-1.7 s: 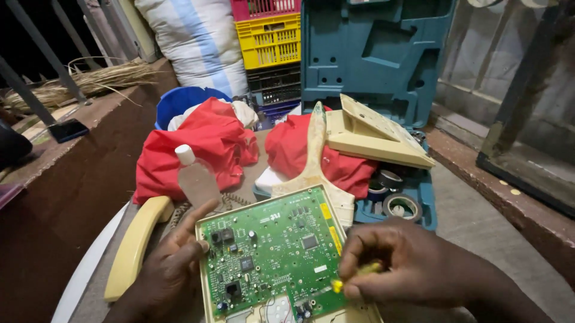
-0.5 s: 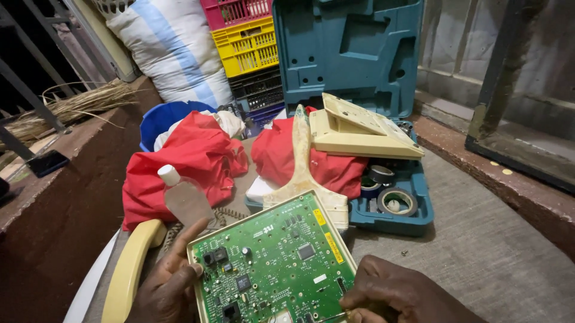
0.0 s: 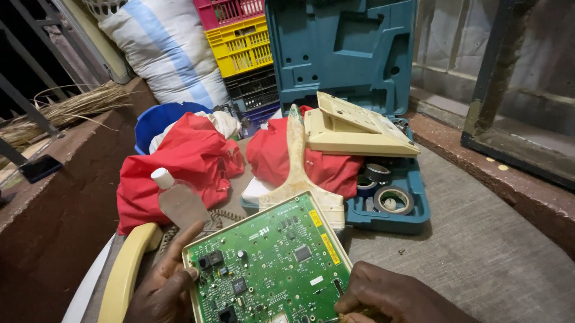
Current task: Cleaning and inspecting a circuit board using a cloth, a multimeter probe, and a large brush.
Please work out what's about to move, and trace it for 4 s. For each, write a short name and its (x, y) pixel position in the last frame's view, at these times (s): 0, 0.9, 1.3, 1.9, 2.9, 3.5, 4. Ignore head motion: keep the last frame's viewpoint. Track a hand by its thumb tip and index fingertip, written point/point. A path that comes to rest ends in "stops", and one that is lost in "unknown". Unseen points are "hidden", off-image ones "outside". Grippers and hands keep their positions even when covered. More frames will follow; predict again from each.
yellow screwdriver with red cap: (349, 318) (369, 281) (376, 267) (326, 204) (326, 233) (318, 248) (305, 271)
right hand: outside/(337, 318) outside (369, 268)/(352, 259) (326, 188)/(315, 204) (321, 206)/(323, 221) (317, 239)/(314, 238) (308, 266)/(301, 264)

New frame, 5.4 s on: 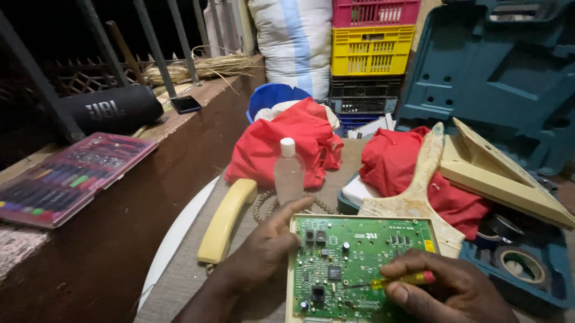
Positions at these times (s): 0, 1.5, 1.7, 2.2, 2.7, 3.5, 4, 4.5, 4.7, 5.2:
green circuit board in beige phone housing: (361, 284) (361, 260) (362, 259) (358, 255) (359, 255) (357, 257) (357, 264) stops
yellow screwdriver with red cap: (383, 284) hidden hidden hidden hidden (380, 274) (377, 275) (397, 267) (398, 268) (391, 277)
right hand: (394, 288)/(382, 276) (409, 263)/(394, 252) (406, 258)/(393, 249) unknown

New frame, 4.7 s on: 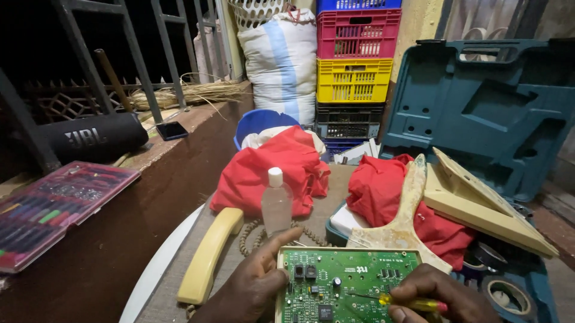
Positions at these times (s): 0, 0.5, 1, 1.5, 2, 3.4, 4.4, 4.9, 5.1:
yellow screwdriver with red cap: (392, 300) (385, 310) (375, 313) (367, 315) (362, 321) (406, 283) (396, 299) (396, 304) (394, 306)
right hand: (393, 316)/(392, 295) outside/(391, 305) outside/(377, 295) outside/(362, 301) outside/(374, 316) (410, 289)/(401, 275) (405, 299)/(399, 293) (406, 306)/(400, 300) (404, 309)/(396, 302)

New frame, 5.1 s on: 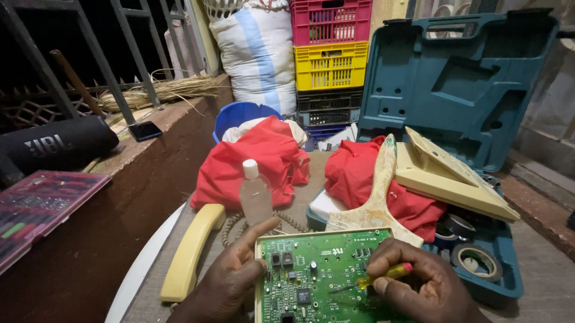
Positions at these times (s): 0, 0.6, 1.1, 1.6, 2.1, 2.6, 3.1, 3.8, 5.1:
yellow screwdriver with red cap: (368, 281) (361, 286) (354, 290) (355, 290) (364, 282) (373, 277) (376, 275) (381, 273) (400, 264)
right hand: (378, 282)/(371, 277) (369, 286)/(360, 276) (362, 292)/(353, 278) (364, 291)/(355, 278) (374, 282)/(363, 275) (381, 274)/(374, 269) (385, 271)/(378, 267) (390, 271)/(385, 267) (408, 259)/(403, 255)

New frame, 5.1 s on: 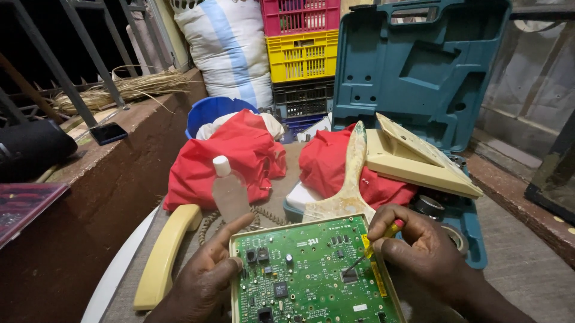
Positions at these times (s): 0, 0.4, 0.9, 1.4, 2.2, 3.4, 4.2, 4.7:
green circuit board in beige phone housing: (311, 284) (311, 284) (312, 285) (312, 284) (311, 283) (307, 281) (303, 281) (296, 282)
yellow screwdriver with red cap: (372, 249) (370, 250) (368, 252) (383, 239) (432, 195) (439, 208) (454, 210) (482, 226)
large wooden paintbrush: (349, 196) (349, 196) (349, 196) (349, 196) (349, 196) (374, 189) (391, 168) (405, 228)
left hand: (241, 261)/(257, 216) (243, 262)/(258, 216) (241, 261)/(257, 218) (245, 261)/(257, 217) (241, 259)/(256, 217) (240, 263)/(258, 225) (233, 260)/(256, 226) (233, 260)/(255, 229)
right hand: (380, 243)/(375, 240) (377, 245)/(372, 242) (375, 245)/(370, 243) (397, 220)/(387, 226) (417, 196)/(397, 198) (409, 205)/(406, 199) (406, 212)/(399, 181) (432, 246)/(413, 230)

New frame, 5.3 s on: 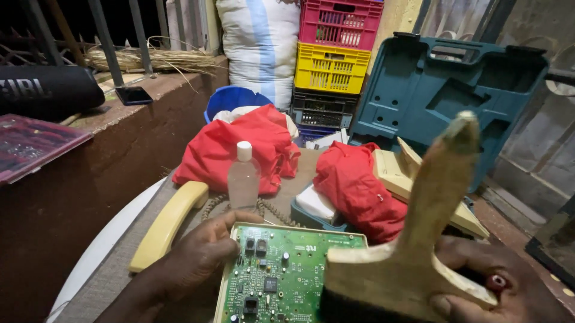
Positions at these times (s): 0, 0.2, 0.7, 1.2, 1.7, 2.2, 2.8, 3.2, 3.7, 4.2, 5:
green circuit board in beige phone housing: (293, 285) (292, 284) (291, 287) (290, 287) (289, 285) (291, 291) (247, 299) outside outside outside outside
yellow screwdriver with red cap: (496, 283) (501, 279) (483, 296) (478, 289) (482, 289) (509, 280) (472, 291) (447, 298) outside hidden hidden
large wooden paintbrush: (409, 265) (413, 253) (393, 279) (390, 261) (391, 265) (415, 256) (428, 227) (400, 295) outside outside outside
left hand: (239, 248)/(264, 224) (243, 247)/(264, 224) (244, 248)/(264, 226) (243, 248)/(263, 227) (241, 249)/(264, 227) (243, 257)/(262, 235) (180, 284)/(209, 261) outside/(207, 305) outside/(147, 301) outside outside
right hand: (428, 293)/(414, 273) (432, 291)/(419, 268) (410, 304)/(406, 294) (418, 300)/(412, 287) (419, 301)/(414, 290) (441, 289)/(432, 263) (453, 233)/(412, 215) (395, 295)/(389, 280) outside outside outside

